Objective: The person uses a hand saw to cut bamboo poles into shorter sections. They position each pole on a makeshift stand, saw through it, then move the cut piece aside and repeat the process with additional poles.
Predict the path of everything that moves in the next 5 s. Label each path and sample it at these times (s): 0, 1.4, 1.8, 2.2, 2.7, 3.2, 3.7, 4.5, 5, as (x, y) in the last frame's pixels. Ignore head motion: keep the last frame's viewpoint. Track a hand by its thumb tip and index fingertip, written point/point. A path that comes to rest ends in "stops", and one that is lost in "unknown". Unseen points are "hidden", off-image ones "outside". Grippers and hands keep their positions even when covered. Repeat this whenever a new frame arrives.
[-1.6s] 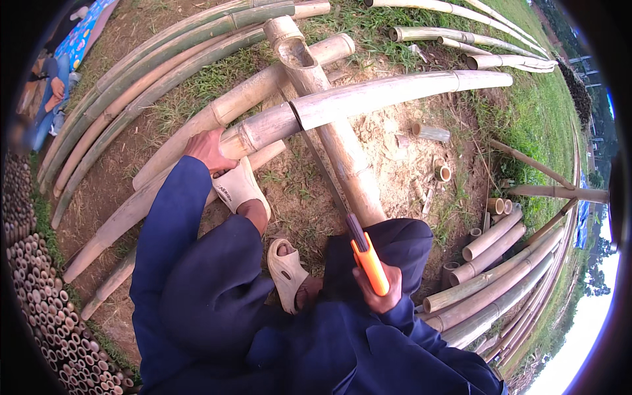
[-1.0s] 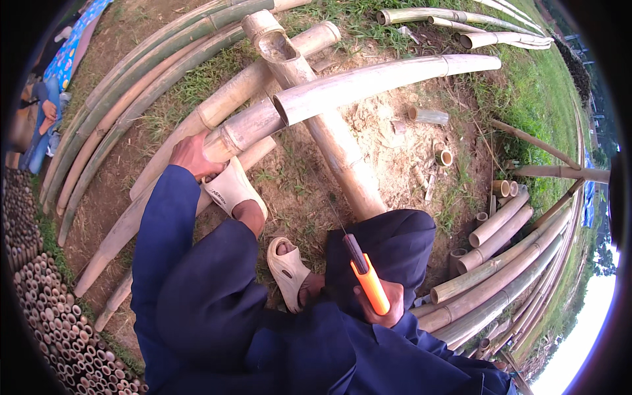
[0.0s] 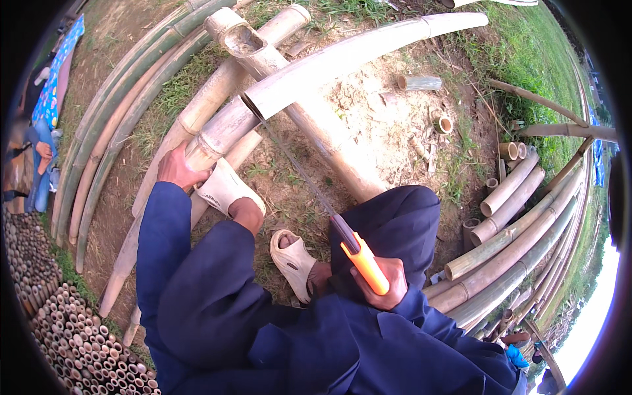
hand saw with orange handle: (327, 207) (473, 169) (447, 219) (439, 152) hidden hidden hidden hidden hidden
thick green and tan bamboo pole: (163, 188) (150, 188) (147, 218) (162, 211) (168, 203) (162, 224) (147, 207) (122, 140) (129, 119)
thin flat bamboo strip: hidden hidden (89, 276) (89, 276) (89, 276) (89, 276) (89, 276) (89, 276) (144, 191)
left hand: (206, 168)/(193, 143) (205, 145)/(187, 121) (189, 149)/(175, 139) (181, 203)/(175, 208) (150, 228)/(153, 240) (142, 245)/(155, 253) (115, 245)/(131, 239) (136, 183)/(125, 185) (206, 187)/(194, 169)
right hand: (342, 251)/(342, 241) (460, 224)/(465, 215) (439, 219)/(441, 218) (443, 209)/(444, 205) (231, 140)/(212, 122) (244, 130)/(225, 119) (224, 96)/(190, 86) (203, 48)/(182, 38) (193, 42)/(171, 33)

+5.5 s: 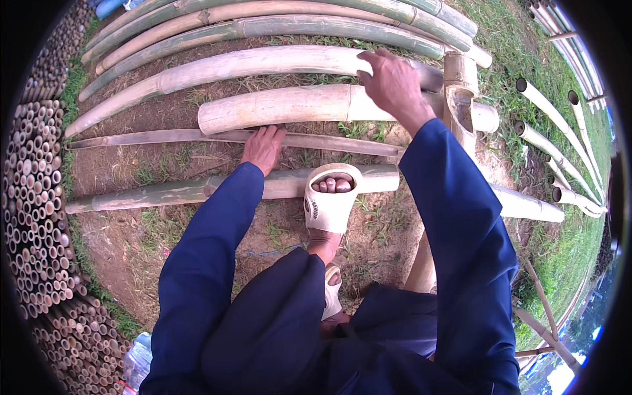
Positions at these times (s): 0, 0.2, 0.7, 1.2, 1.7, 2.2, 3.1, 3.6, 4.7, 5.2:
mottled pale green bamboo pole: (212, 189) (212, 189) (212, 189) (211, 191) (198, 166) (249, 100) (220, 50) stops
thin flat bamboo strip: (237, 136) (233, 135) (233, 150) (213, 143) stops
left hand: (282, 146)/(284, 130) (282, 140)/(281, 128) (240, 153)/(226, 145) (207, 171)/(221, 173) (135, 181)/(166, 172) (159, 99)/(194, 96) (295, 150)/(288, 126) (284, 267)/(309, 246) (356, 346)/(346, 333) (356, 363)/(365, 354)
right hand: (367, 73)/(367, 57) (360, 136)/(356, 120) (386, 169)/(380, 159) (380, 163)/(376, 152) (430, 141)/(425, 111) (507, 177)/(518, 146) (468, 65)/(465, 43) (464, 264)/(466, 255) (434, 299)/(442, 292) (435, 297)/(444, 290)

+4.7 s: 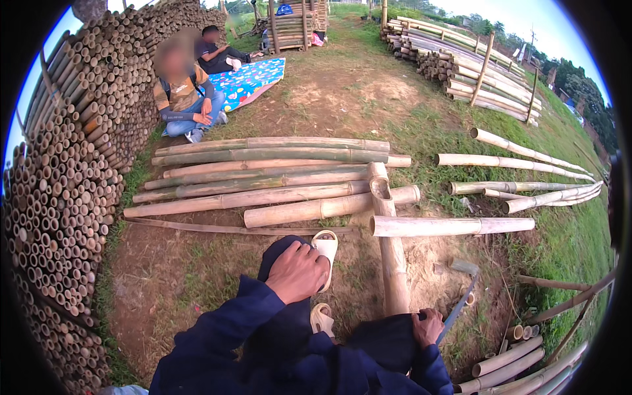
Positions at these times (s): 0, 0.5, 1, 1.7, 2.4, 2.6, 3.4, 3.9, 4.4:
hand saw with orange handle: (457, 308) (457, 308) (457, 308) (457, 308) (443, 328) (441, 328) (484, 292) (374, 211) (355, 225)
left hand: (322, 273)/(315, 265) (321, 273)/(324, 265) (377, 232)/(380, 224) (374, 221)/(376, 201) (389, 190)/(393, 187) (375, 193)/(378, 186) (404, 223)/(406, 221) (352, 176)/(364, 181) (347, 165)/(357, 179)
right hand: (414, 317)/(421, 313) (415, 316)/(423, 311) (414, 314)/(426, 308) (380, 324)/(412, 306) (412, 355)/(418, 359) (408, 349)/(416, 354) (442, 333)/(450, 332) (368, 281)/(371, 267) (335, 273)/(352, 262)

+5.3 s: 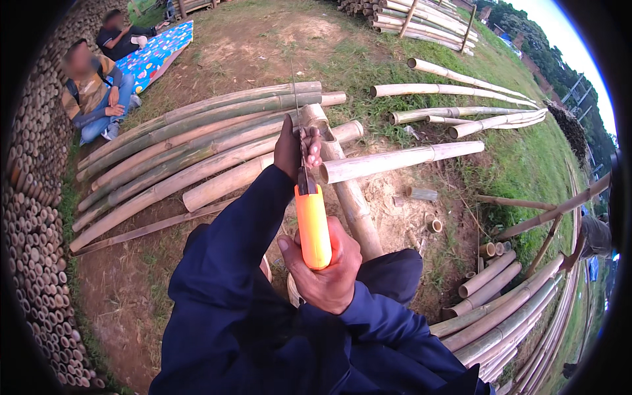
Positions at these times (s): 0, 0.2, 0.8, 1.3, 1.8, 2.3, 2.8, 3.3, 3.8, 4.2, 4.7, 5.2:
hand saw with orange handle: (305, 178) (299, 172) (294, 167) (293, 162) (339, 166) (364, 183) (353, 202) (398, 149) (405, 155) (349, 183) (336, 224) (343, 221)
left hand: (285, 112)/(315, 133) (277, 112)/(310, 131) (279, 109)/(312, 130) (282, 110)/(315, 131) (291, 117)/(309, 118) (312, 109)/(321, 121) (318, 108)/(322, 125) (320, 111)/(325, 120) (285, 96)/(291, 94) (233, 87)/(239, 83) (256, 97)/(259, 84) (271, 105)/(266, 86)
right hand: (279, 241)/(298, 225) (274, 238)/(293, 221) (267, 232)/(285, 221) (268, 231)/(283, 225) (375, 231)/(373, 209) (406, 271)/(398, 265) (365, 286)/(376, 275) (438, 232)/(427, 230) (445, 226)/(432, 228) (390, 246)/(387, 236) (355, 261)/(356, 250) (360, 260)/(361, 247)

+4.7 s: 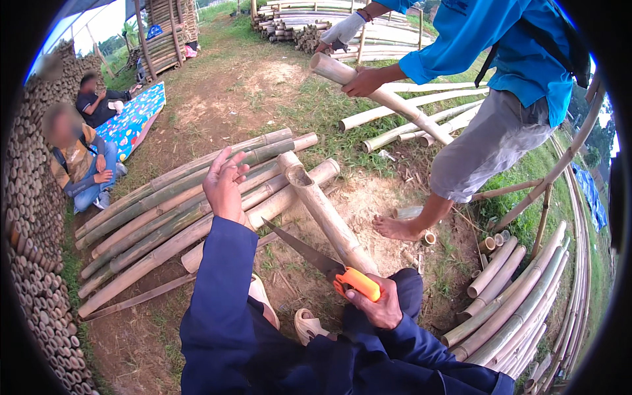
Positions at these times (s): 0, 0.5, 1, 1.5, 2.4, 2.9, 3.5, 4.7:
hand saw with orange handle: (324, 263) (329, 259) (316, 218) (313, 200) (265, 254) (271, 251) (263, 251) (289, 201)
left hand: (229, 160)/(230, 147) (243, 165)/(236, 148) (241, 162)/(236, 153) (258, 171)/(273, 177) (215, 171)/(224, 173) (222, 165)/(240, 165) (219, 162)/(247, 164) (215, 165)/(229, 158)
right hand: (347, 293)/(347, 282) (352, 291)/(351, 279) (351, 269)/(351, 260) (367, 272)/(358, 259) (301, 331)/(301, 313) (298, 335)/(300, 316) (276, 345)/(288, 321) (360, 243)/(341, 243)

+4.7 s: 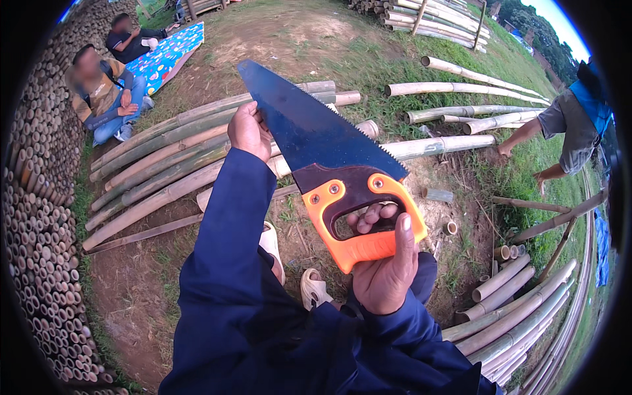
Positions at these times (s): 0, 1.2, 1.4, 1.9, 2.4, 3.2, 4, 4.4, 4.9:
hand saw with orange handle: (331, 153) (322, 144) (319, 134) (301, 155) (300, 172) (264, 202) (278, 200) (270, 211) (295, 207)
left hand: (252, 102)/(269, 97) (303, 105)/(307, 108) (283, 95)/(292, 105) (258, 101)/(272, 101) (252, 98)/(266, 102) (233, 96)/(245, 93) (225, 91)/(241, 97) (218, 100)/(233, 111) (242, 99)/(263, 108)
right hand: (405, 217)/(384, 212) (341, 222)/(333, 217) (363, 219)/(365, 213) (337, 250)/(361, 236) (320, 271)/(329, 264) (278, 313)/(293, 302) (303, 321)/(310, 303) (298, 331)/(314, 315) (308, 322)/(321, 305)

